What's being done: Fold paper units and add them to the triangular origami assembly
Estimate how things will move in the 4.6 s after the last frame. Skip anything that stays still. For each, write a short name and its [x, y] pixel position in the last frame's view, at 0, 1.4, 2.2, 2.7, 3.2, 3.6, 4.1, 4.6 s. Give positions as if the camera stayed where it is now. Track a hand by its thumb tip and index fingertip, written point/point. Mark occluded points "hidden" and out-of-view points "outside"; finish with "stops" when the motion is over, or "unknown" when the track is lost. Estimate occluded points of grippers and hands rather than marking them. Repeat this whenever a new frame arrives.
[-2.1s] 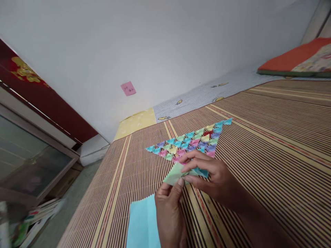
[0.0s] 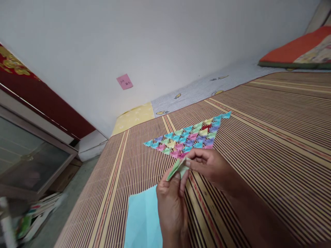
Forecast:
light green origami paper: [178, 169] [178, 170] [179, 169] [182, 175] [180, 166] [179, 168] [180, 172] [185, 183]
left hand: [183, 168]/[179, 163] [183, 171]/[182, 164] [188, 175]/[182, 174] [183, 176]/[178, 187] [167, 167]/[173, 165] [178, 170]/[180, 170] [185, 173]/[183, 177] [177, 172]/[177, 176]
right hand: [184, 162]/[184, 165] [184, 166]/[189, 166] [183, 165]/[185, 169] [181, 169]/[185, 173] [182, 162]/[185, 167] [181, 164]/[183, 169] [181, 166]/[180, 165] [181, 171]/[176, 163]

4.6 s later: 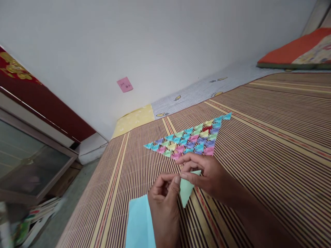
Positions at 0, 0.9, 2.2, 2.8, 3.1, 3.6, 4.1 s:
light green origami paper: [187, 187] [195, 180] [168, 170] stops
left hand: [179, 175]/[178, 179] [187, 178]/[187, 182] [167, 176]/[162, 171] [165, 173]/[158, 166] [162, 173]/[154, 174] stops
right hand: [182, 175]/[178, 166] [183, 163]/[190, 170] [178, 173]/[170, 164] [179, 169]/[170, 163] [179, 170]/[169, 162] [179, 169]/[169, 161] [179, 171]/[167, 162]

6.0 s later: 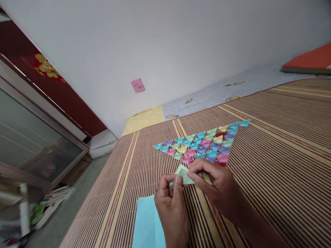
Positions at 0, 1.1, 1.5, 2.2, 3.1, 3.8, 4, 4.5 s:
light green origami paper: [184, 175] [185, 180] [185, 181] [194, 186] [194, 187] [175, 176] [177, 180] [189, 181]
left hand: [180, 176]/[181, 182] [181, 177]/[180, 185] [182, 176]/[182, 184] [186, 175]/[183, 180] [193, 183]/[190, 188] [175, 175]/[170, 180] [176, 177]/[173, 183] [187, 177]/[187, 181]
right hand: [190, 172]/[191, 179] [191, 175]/[194, 183] [189, 174]/[191, 177] [191, 172]/[196, 184] [192, 171]/[201, 184] [186, 196]/[196, 199] [188, 177]/[189, 184] [191, 170]/[202, 183]

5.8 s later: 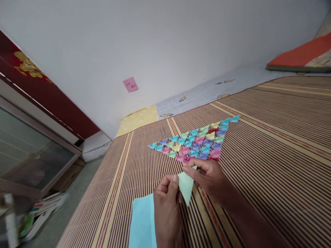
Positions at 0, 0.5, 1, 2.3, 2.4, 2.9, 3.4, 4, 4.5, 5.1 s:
light green origami paper: [186, 185] [178, 180] [186, 179] [190, 182] [191, 179] [189, 182] [189, 185] [193, 183] [178, 176] [179, 180]
left hand: [176, 173]/[178, 183] [173, 176]/[171, 174] [175, 172]/[177, 175] [191, 176]/[187, 168] [189, 174]/[194, 174] [189, 176]/[195, 175] [190, 177]/[196, 182] [192, 187]/[189, 178] [177, 183]/[173, 173] [174, 177]/[176, 183]
right hand: [184, 167]/[189, 179] [180, 178]/[178, 178] [182, 178]/[174, 175] [184, 168]/[185, 176] [186, 165]/[187, 172] [185, 168]/[185, 175] [185, 172]/[187, 178] [184, 164]/[189, 172] [187, 174]/[182, 171] [183, 174]/[187, 180]

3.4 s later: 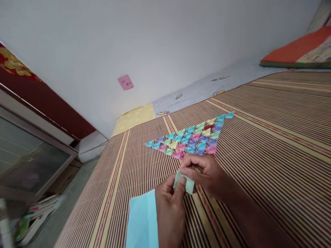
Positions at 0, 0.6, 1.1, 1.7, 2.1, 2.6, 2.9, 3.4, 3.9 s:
light green origami paper: [185, 182] [189, 180] [174, 174] [175, 177] [174, 180] [179, 186] [182, 192] [179, 186] [176, 171]
left hand: [186, 174]/[192, 179] [187, 184]/[185, 175] [173, 180]/[169, 171] [170, 175]/[172, 181] [169, 174]/[168, 179] [175, 176]/[175, 177] [177, 178]/[175, 185] [173, 176]/[172, 182] [174, 175]/[175, 181]
right hand: [181, 170]/[183, 176] [179, 161]/[185, 169] [182, 171]/[177, 168] [178, 171]/[183, 177] [177, 172]/[181, 178] [181, 178]/[185, 183] [180, 182]/[179, 180] [178, 173]/[183, 179] [174, 176]/[177, 178]

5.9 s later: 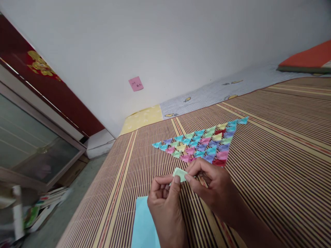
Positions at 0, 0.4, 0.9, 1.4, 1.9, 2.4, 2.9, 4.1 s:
light green origami paper: [180, 175] [184, 184] [190, 182] [176, 178] [183, 177] [188, 176] [179, 176] [179, 179]
left hand: [177, 175]/[173, 179] [180, 178]/[180, 182] [184, 179]/[182, 184] [172, 176]/[169, 180] [180, 176]/[175, 175] [193, 177]/[191, 169] [183, 176]/[173, 166] [176, 175]/[174, 176]
right hand: [187, 174]/[190, 181] [187, 180]/[188, 182] [190, 168]/[189, 165] [183, 188]/[191, 201] [186, 177]/[185, 181] [195, 171]/[183, 174] [190, 168]/[185, 174] [181, 181]/[186, 185]

